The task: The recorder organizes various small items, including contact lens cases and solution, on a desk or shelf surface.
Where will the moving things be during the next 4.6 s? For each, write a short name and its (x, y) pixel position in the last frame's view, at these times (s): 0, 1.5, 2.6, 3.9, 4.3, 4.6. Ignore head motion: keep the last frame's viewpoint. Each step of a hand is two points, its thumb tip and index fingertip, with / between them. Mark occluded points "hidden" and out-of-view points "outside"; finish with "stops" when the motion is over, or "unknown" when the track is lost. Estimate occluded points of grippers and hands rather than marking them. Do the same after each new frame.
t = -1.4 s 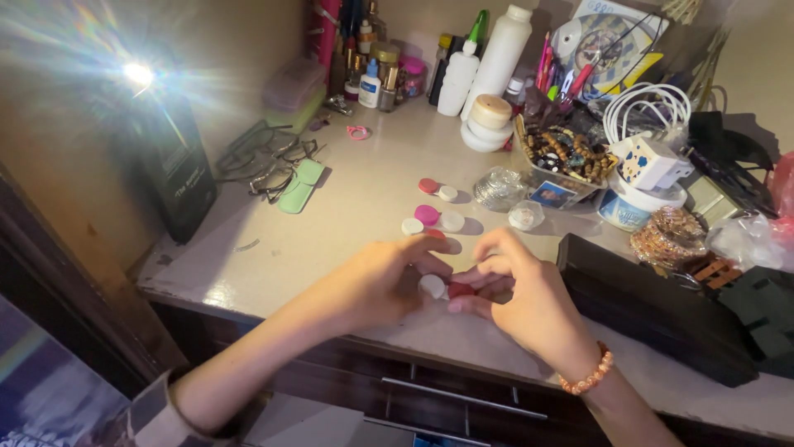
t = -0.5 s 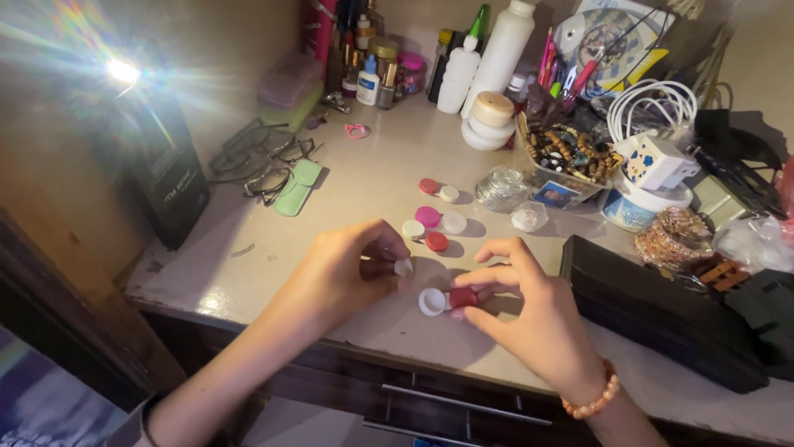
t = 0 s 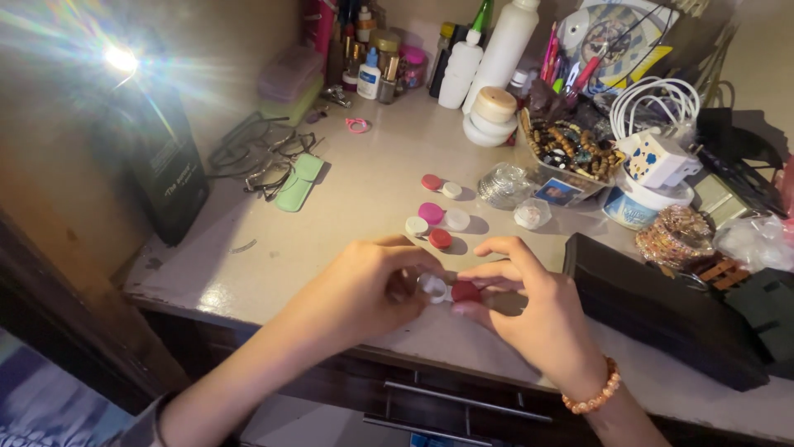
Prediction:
red lens case cap: (465, 292) (483, 267) (460, 289) (448, 302) (445, 304) (453, 302)
left hand: (424, 306)/(439, 276) (439, 311)/(442, 284) (430, 309)/(440, 294) (422, 293)/(429, 276) (417, 286)/(436, 271) (409, 288)/(434, 274)
right hand: (458, 309)/(477, 254) (499, 272)/(487, 255) (468, 302)/(470, 285) (466, 317)/(458, 294) (449, 322)/(456, 292) (478, 322)/(469, 293)

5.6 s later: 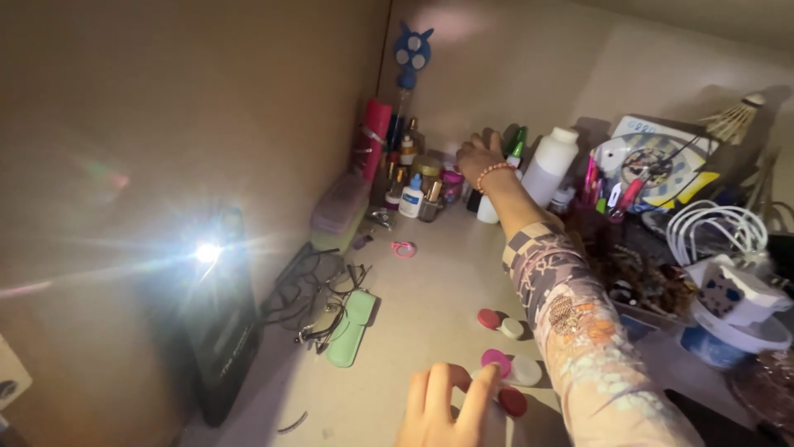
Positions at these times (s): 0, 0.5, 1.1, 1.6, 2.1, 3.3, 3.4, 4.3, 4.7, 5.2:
white contact lens case: (499, 397) (499, 397) (507, 418) outside outside outside outside outside outside outside
white lens case cap: (488, 386) (488, 386) (500, 430) outside outside hidden hidden hidden hidden (449, 434)
red lens case cap: (512, 401) (512, 401) (522, 411) outside outside outside outside (566, 439) outside (538, 446)
left hand: (470, 409)/(491, 368) (460, 440)/(478, 362) outside/(500, 404) outside outside/(524, 446) outside outside outside outside outside/(470, 411)
right hand: (464, 166)/(461, 161) (478, 157)/(469, 145) (546, 438)/(533, 411) outside outside outside outside outside/(567, 431) outside/(552, 417) outside/(539, 429)

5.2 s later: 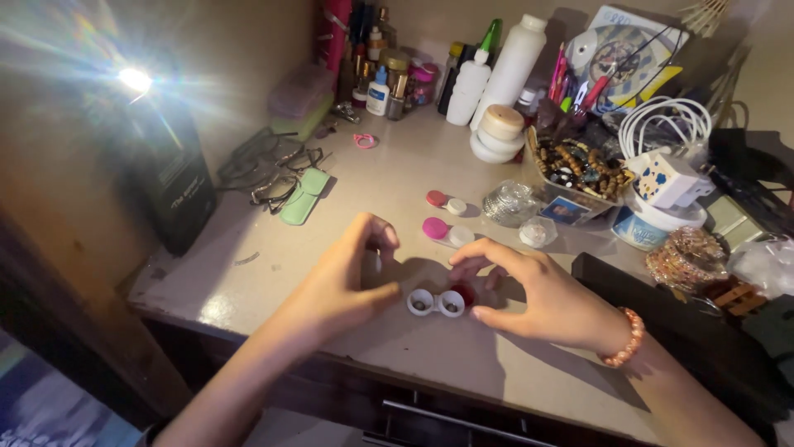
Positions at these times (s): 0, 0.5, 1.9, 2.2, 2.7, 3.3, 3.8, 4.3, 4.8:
white lens case cap: (373, 262) (393, 280) hidden hidden (425, 296) stops
red lens case cap: (462, 294) (496, 303) stops
white solution bottle with purple label: hidden hidden hidden (373, 14) (466, 37) (558, 177) (601, 218) (565, 226) (574, 239)
small white bottle cap: hidden hidden hidden outside outside (586, 131) (633, 144) (587, 161) (574, 168)
left hand: (405, 293)/(396, 249) (401, 288)/(414, 249) (391, 272)/(393, 266) (391, 274)/(390, 249) (416, 243)/(410, 181) (532, 181)/(530, 120) (645, 188)/(646, 123) (613, 186)/(596, 157) (585, 181)/(607, 154)
right hand: (478, 317)/(454, 267) (485, 290)/(473, 243) (362, 45)/(357, 34) outside outside (597, 126)/(587, 104) (614, 239)/(579, 193) (563, 254)/(536, 218) (612, 239)/(546, 217)

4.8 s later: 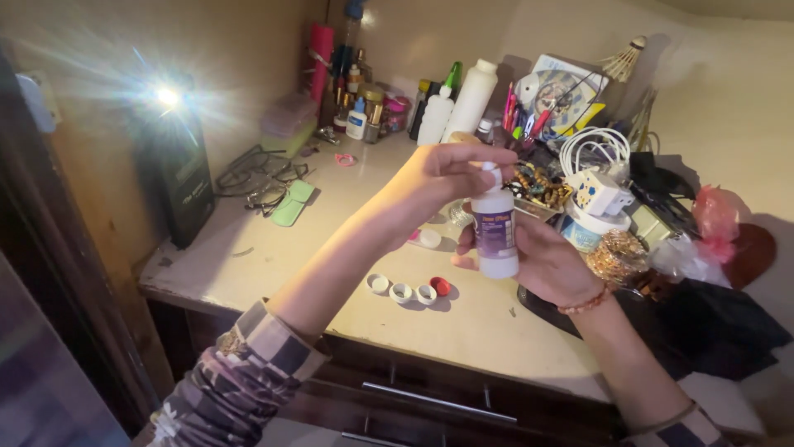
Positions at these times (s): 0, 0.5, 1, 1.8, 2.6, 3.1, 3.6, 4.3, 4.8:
white solution bottle with purple label: (495, 228) (491, 234) (483, 244) (483, 245) (476, 262) (468, 251) (467, 247) (465, 245) (466, 236)
small white bottle cap: (489, 168) (489, 164) (454, 162) (445, 168) (398, 190) hidden hidden hidden hidden
left hand: (494, 176)/(516, 158) (518, 173)/(499, 178) (489, 163)/(459, 174) (476, 166)/(446, 185) (420, 191)/(415, 202) (388, 219)/(389, 215) (445, 245)/(451, 230) (451, 281)/(456, 266) (454, 265)/(467, 245)
right hand: (525, 227)/(476, 214) (520, 232)/(471, 223) (504, 247)/(472, 218) (503, 250)/(473, 213) (485, 282)/(465, 242) (505, 265)/(455, 246) (477, 267)/(448, 249) (473, 268)/(458, 254) (472, 258)/(478, 194)

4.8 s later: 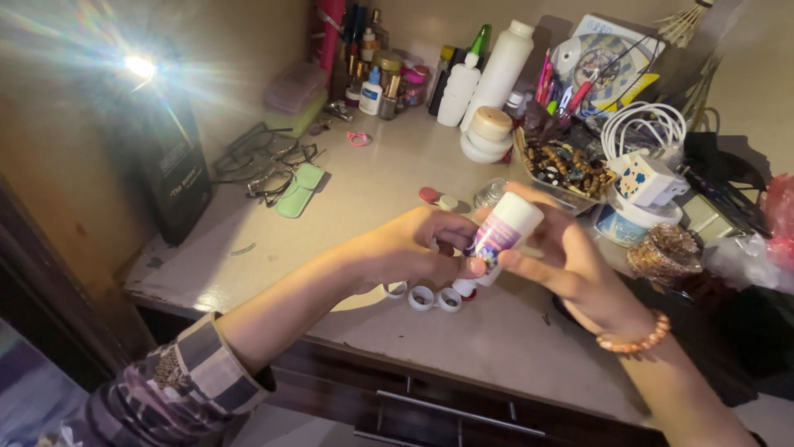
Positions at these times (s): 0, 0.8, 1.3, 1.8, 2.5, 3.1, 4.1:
left hand: (485, 273)/(497, 245) (478, 271)/(487, 258) (478, 268)/(490, 251) stops
right hand: (506, 264)/(514, 187) (491, 255)/(488, 229) (491, 254)/(488, 224) (492, 252)/(489, 221) stops

